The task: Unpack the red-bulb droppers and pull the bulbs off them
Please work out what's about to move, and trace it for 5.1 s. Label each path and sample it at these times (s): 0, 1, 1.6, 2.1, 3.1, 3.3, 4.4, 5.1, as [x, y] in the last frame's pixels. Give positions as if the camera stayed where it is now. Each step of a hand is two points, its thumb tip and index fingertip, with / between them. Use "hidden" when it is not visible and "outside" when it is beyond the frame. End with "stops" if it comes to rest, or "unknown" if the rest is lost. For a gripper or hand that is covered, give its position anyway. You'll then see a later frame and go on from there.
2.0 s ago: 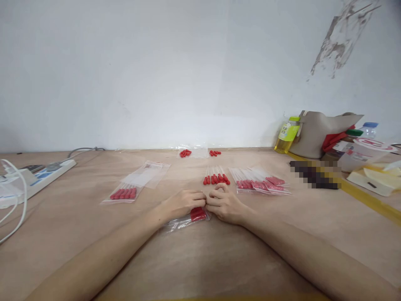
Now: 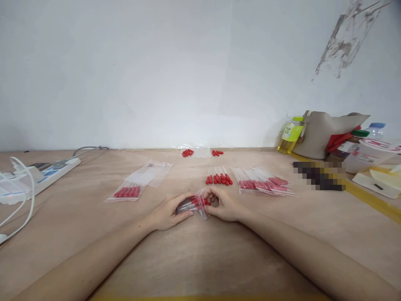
bunch of red-bulb droppers: [202, 201] [203, 197] [215, 159] [201, 174] [207, 176] [207, 176] hidden hidden
bunch of red-bulb droppers: hidden hidden [189, 199] [189, 199] [189, 199] [189, 199] [208, 199] [217, 175]
right hand: [205, 208]/[203, 200] [206, 198]/[207, 195] [218, 160]/[216, 159] [208, 177]/[203, 176] [217, 193]/[216, 191] [208, 201]/[206, 200] [211, 201]/[212, 195] [221, 174]/[212, 173]

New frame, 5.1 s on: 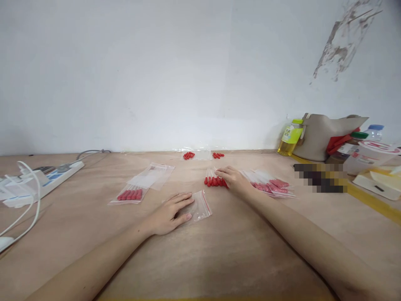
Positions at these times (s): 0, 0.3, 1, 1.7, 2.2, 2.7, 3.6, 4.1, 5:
clear zip bag: [196, 207] [196, 207] [196, 208] [186, 213] [152, 179] stops
clear zip bag: [134, 190] [134, 190] [134, 190] [134, 190] [134, 190] [152, 195] [203, 209] [197, 213] [195, 214]
right hand: [222, 177]/[213, 176] [225, 177]/[216, 173] [221, 179]/[221, 178] [212, 217]/[204, 205] [213, 216]/[207, 206] [213, 217]/[208, 205] [215, 205]/[221, 210] [211, 207]/[217, 213] [216, 205]/[212, 207]

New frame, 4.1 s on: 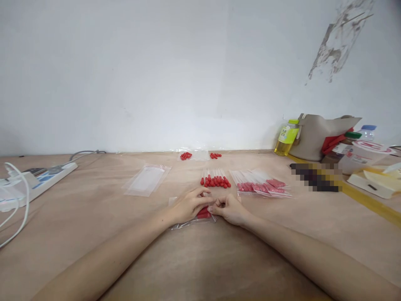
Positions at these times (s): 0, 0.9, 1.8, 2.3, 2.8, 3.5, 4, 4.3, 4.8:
bunch of red-bulb droppers: hidden hidden hidden hidden [197, 202] [224, 164] [211, 178] stops
left hand: [206, 204]/[216, 202] [203, 204]/[206, 207] [197, 197]/[205, 198] [188, 222]/[190, 196] [188, 220]/[191, 197] [186, 218]/[189, 197] [186, 218]/[190, 199] [186, 218]/[190, 198] [188, 222]/[193, 201]
right hand: [208, 208]/[214, 214] [213, 206]/[209, 208] [217, 210]/[209, 212] [203, 206]/[200, 200] [193, 209]/[194, 204] [223, 166]/[221, 162] [210, 180]/[209, 174] [212, 191]/[212, 193] [202, 225]/[198, 213]

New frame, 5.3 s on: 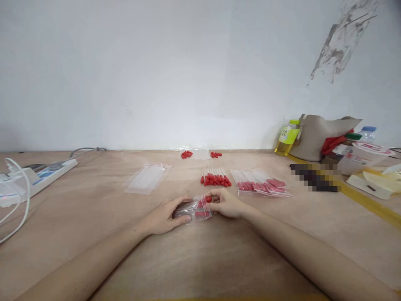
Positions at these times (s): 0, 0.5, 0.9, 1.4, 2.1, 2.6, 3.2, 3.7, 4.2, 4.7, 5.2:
clear zip bag: [193, 210] [193, 209] [193, 209] [192, 210] [193, 211] [193, 210] [190, 212] [188, 212] [188, 212] [154, 176] [150, 178]
red-bulb dropper: [206, 200] [213, 189] [210, 165] [200, 179] [201, 179] [201, 179] hidden hidden hidden hidden hidden
red-bulb dropper: [199, 214] [199, 214] [199, 214] [199, 214] [201, 209] [223, 176] [204, 177] hidden hidden hidden hidden
left hand: [190, 218]/[194, 200] [189, 218]/[193, 200] [188, 218]/[193, 200] [189, 218]/[193, 200] [189, 220]/[193, 199] [188, 231]/[197, 204] [184, 206]/[192, 198] [184, 202]/[176, 199] [182, 202]/[177, 198] [145, 177]/[141, 169] [139, 180]/[137, 173]
right hand: [204, 209]/[202, 205] [213, 186]/[215, 183] [210, 165]/[207, 162] [196, 186]/[197, 185] [204, 213]/[203, 211] [226, 172]/[228, 173] [201, 176]/[205, 177] [201, 176]/[206, 177] [202, 176]/[208, 176] [248, 190]/[250, 178] [277, 194]/[270, 183]

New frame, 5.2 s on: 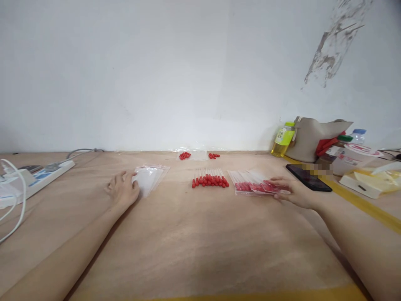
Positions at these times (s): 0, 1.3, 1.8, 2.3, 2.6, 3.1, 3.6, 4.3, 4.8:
clear zip bag: [266, 183] [213, 221] [211, 217] [218, 222] [215, 219] [213, 215] [211, 211] [211, 207] [212, 206]
left hand: [138, 181]/[136, 174] [205, 208]/[201, 206] [200, 205]/[196, 209] [203, 212]/[197, 213] [201, 208]/[194, 209] [202, 203]/[192, 205] [192, 202]/[198, 199] [200, 212]/[201, 207] [196, 211]/[199, 208]
right hand: [274, 194]/[267, 183] [195, 195]/[194, 188] [203, 205]/[199, 196] [201, 207]/[194, 208] [203, 203]/[197, 208] [206, 200]/[200, 205] [212, 202]/[212, 201] [218, 210]/[219, 206] [219, 209]/[220, 206]

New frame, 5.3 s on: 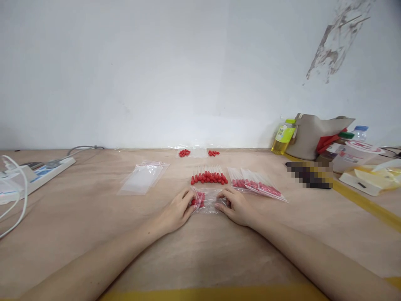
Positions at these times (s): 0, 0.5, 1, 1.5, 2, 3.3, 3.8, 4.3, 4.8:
pair of red-bulb droppers: [196, 201] [195, 199] [188, 195] [172, 187] [179, 170] [189, 176] stops
bunch of red-bulb droppers: hidden hidden [198, 195] [198, 195] [198, 195] [199, 193] [196, 198] [187, 194] [151, 159]
left hand: [194, 205]/[197, 204] [194, 205]/[196, 203] [185, 198]/[187, 196] [168, 187]/[167, 184] [179, 174]/[179, 172] [198, 201]/[201, 193] [197, 203]/[196, 197] [188, 197]/[192, 194] [152, 162]/[154, 161]

